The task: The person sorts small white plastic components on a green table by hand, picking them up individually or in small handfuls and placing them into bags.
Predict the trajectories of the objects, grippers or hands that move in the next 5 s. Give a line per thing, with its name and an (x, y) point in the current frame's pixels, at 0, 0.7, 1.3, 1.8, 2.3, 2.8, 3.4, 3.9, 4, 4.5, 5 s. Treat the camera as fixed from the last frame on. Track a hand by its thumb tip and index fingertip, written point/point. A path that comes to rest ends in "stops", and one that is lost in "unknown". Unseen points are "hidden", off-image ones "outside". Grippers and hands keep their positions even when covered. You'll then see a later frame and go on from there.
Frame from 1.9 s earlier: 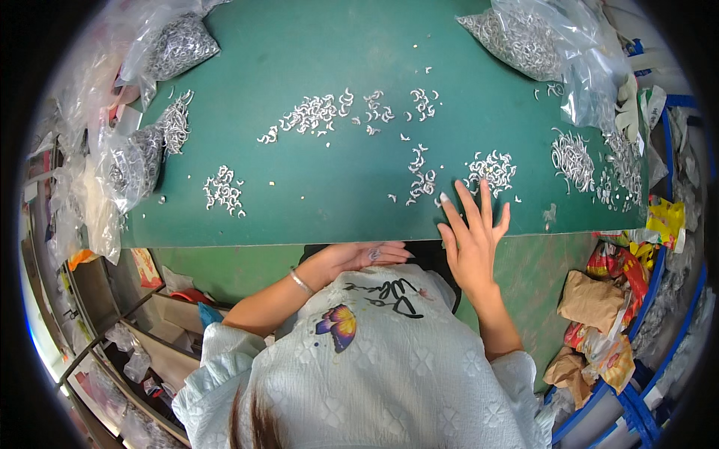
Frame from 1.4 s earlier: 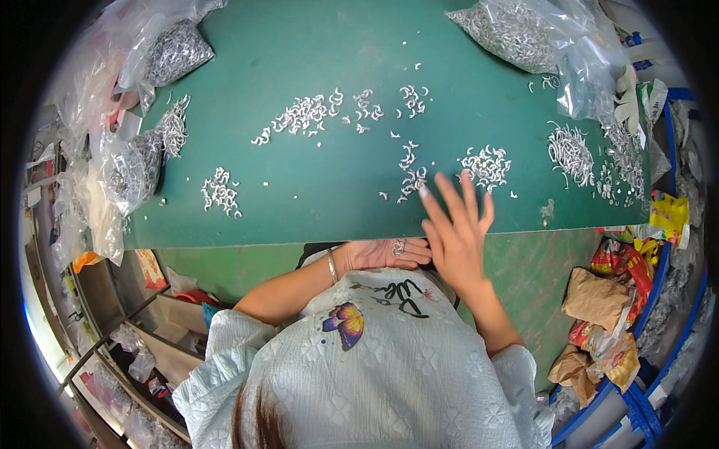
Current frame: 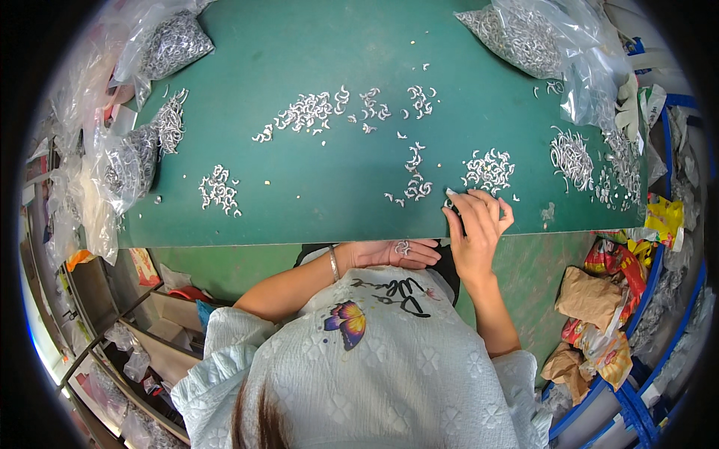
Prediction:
handful of small white curved plastic pieces: (402, 248) (398, 246) (393, 243) (386, 233) (369, 204) (367, 205) (357, 197) (362, 196) (361, 195) hidden hidden
small white curved plastic piece: (447, 204) (432, 216) (414, 226) (407, 226) (407, 203) (405, 200) (424, 180) hidden hidden hidden hidden
left hand: (413, 222)/(435, 246) (410, 255)/(428, 264) (406, 214)/(423, 233) (401, 212)/(416, 227) (396, 203)/(405, 210) (399, 206)/(398, 208) (379, 193)/(388, 198) (371, 195)/(390, 187) (369, 192)/(386, 184) (380, 193)/(397, 188) (350, 176)/(367, 167)
right hand: (448, 210)/(452, 192) (437, 215)/(437, 203) (418, 224)/(415, 211) (411, 228)/(410, 212) (410, 212)/(414, 178) (407, 206)/(409, 185) (425, 189)/(428, 176) (418, 151)/(418, 134) (414, 151)/(413, 133) (408, 196)/(409, 181) (385, 197)/(383, 157)

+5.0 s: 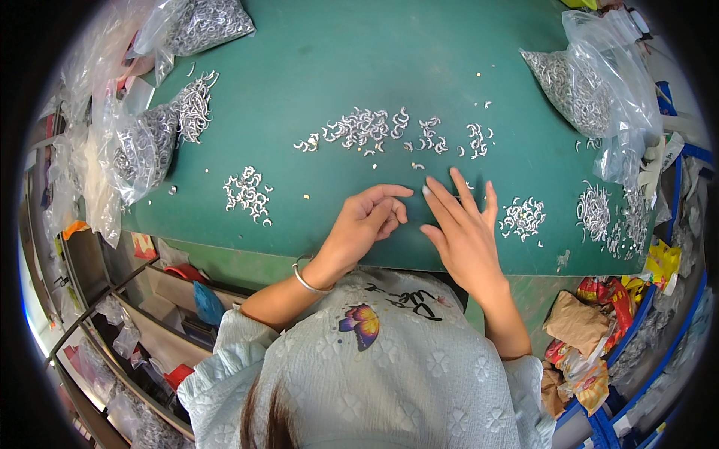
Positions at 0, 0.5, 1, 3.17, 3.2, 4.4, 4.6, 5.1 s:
left hand: (395, 202)/(412, 193) (409, 178)/(410, 164) (419, 155)/(414, 142) (434, 175)/(447, 189) (434, 175)/(443, 184) (436, 176)/(453, 189) (429, 185)/(446, 196) (434, 177)/(448, 199)
right hand: (425, 227)/(431, 188) (441, 203)/(450, 166) (443, 214)/(449, 184) (464, 169)/(472, 152) (462, 169)/(468, 154) (456, 177)/(464, 158) (451, 172)/(453, 159) (456, 178)/(464, 160)

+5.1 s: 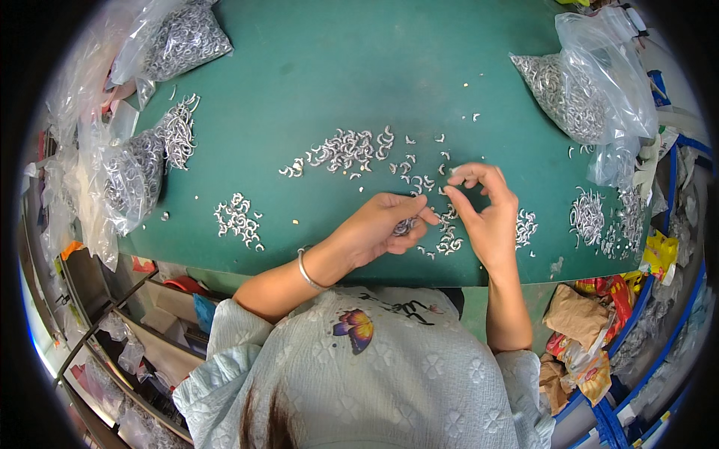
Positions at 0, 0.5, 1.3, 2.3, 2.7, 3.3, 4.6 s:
handful of small white curved plastic pieces: (403, 227) (403, 236) (409, 233) (396, 240) (394, 241) (390, 237) (380, 238)
left hand: (422, 196)/(436, 217) (419, 211)/(436, 221) (422, 210)/(442, 211) (411, 225)/(426, 219) (405, 223)/(421, 220) (400, 217)/(419, 210) (390, 216)/(410, 212)
right hand: (444, 195)/(451, 178) (454, 185)/(456, 180) (438, 153)/(437, 132) (445, 196)/(438, 174) (428, 188)/(420, 172) (420, 177)/(416, 162) (417, 185)/(413, 165)

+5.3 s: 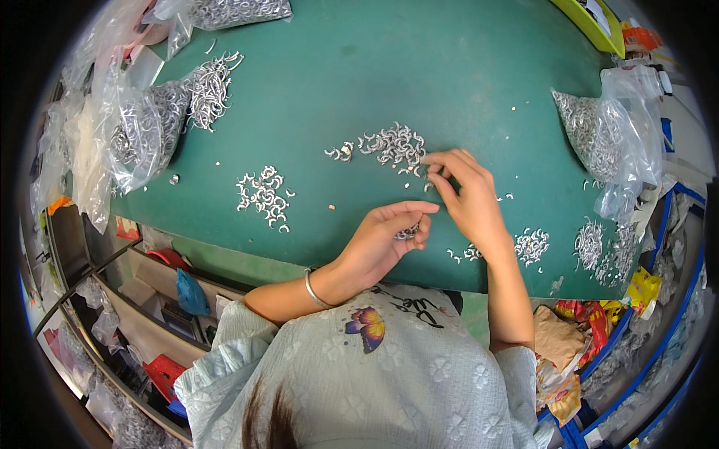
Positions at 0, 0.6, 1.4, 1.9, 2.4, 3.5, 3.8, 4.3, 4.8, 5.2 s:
handful of small white curved plastic pieces: (407, 232) (393, 258) (400, 275) (389, 308) (373, 295) (369, 290) (368, 291) (374, 301) (334, 259) (341, 249)
pile of small white curved plastic pieces: (398, 146) (398, 146) (398, 146) (398, 146) (398, 146) (398, 146) (398, 146) (385, 191) (387, 204) (373, 211)
left hand: (419, 214)/(436, 210) (406, 237)/(424, 234) (413, 259)/(427, 260) (405, 299)/(418, 304) (385, 287)/(403, 287) (377, 278)/(395, 278) (377, 280)/(397, 281) (382, 286)/(404, 286) (332, 242)/(350, 217) (338, 235)/(348, 202)
right hand: (439, 176)/(436, 153) (443, 189)/(441, 169) (433, 241)/(425, 212) (427, 226)/(433, 192) (404, 244)/(409, 203) (377, 273)/(376, 236) (363, 232)/(364, 190) (397, 241)/(391, 202) (397, 280)/(401, 233) (442, 240)/(466, 199)

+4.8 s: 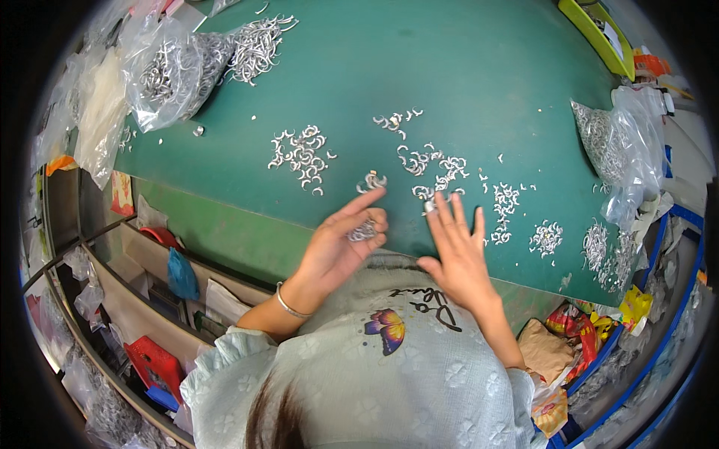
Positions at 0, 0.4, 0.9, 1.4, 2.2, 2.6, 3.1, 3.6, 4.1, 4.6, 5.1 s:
handful of small white curved plastic pieces: (362, 231) (371, 222) (374, 226) (390, 271) (394, 271) (394, 269) (392, 270) (394, 270) (395, 270) (403, 268) (402, 272)
left hand: (365, 212)/(381, 192) (373, 204)/(381, 176) (377, 205)/(393, 192) (404, 260)/(412, 268) (405, 254)/(415, 261) (406, 256)/(418, 263) (404, 256)/(417, 262) (406, 255)/(419, 263) (407, 255)/(421, 261) (409, 252)/(421, 247) (409, 261)/(420, 262)
right hand: (422, 261)/(431, 212) (468, 223)/(492, 186) (450, 236)/(465, 195) (436, 254)/(442, 213) (406, 264)/(409, 220) (458, 248)/(490, 208) (427, 271)/(440, 223) (432, 256)/(449, 207) (426, 282)/(438, 238) (420, 305)/(422, 264) (414, 258)/(425, 216)

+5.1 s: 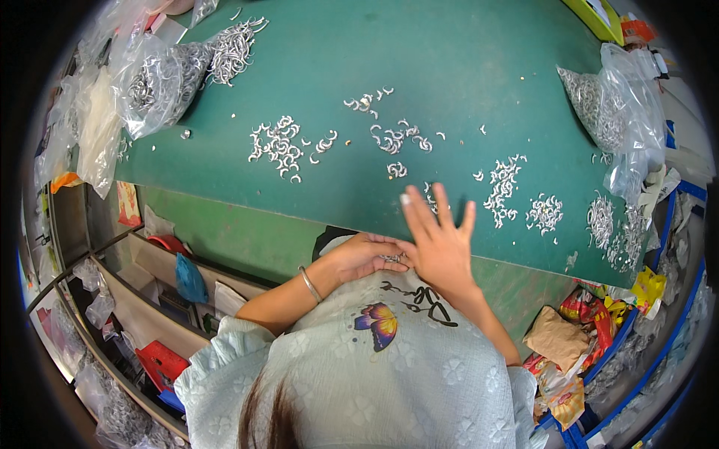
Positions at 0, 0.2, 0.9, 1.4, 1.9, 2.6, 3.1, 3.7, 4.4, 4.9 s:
right hand: (404, 243)/(411, 198) (448, 228)/(470, 188) (425, 203)/(442, 153) (427, 236)/(450, 189) (404, 232)/(418, 186) (397, 227)/(414, 176) (392, 212)/(412, 158) (415, 220)/(432, 171) (429, 242)/(456, 194) (414, 237)/(437, 187)

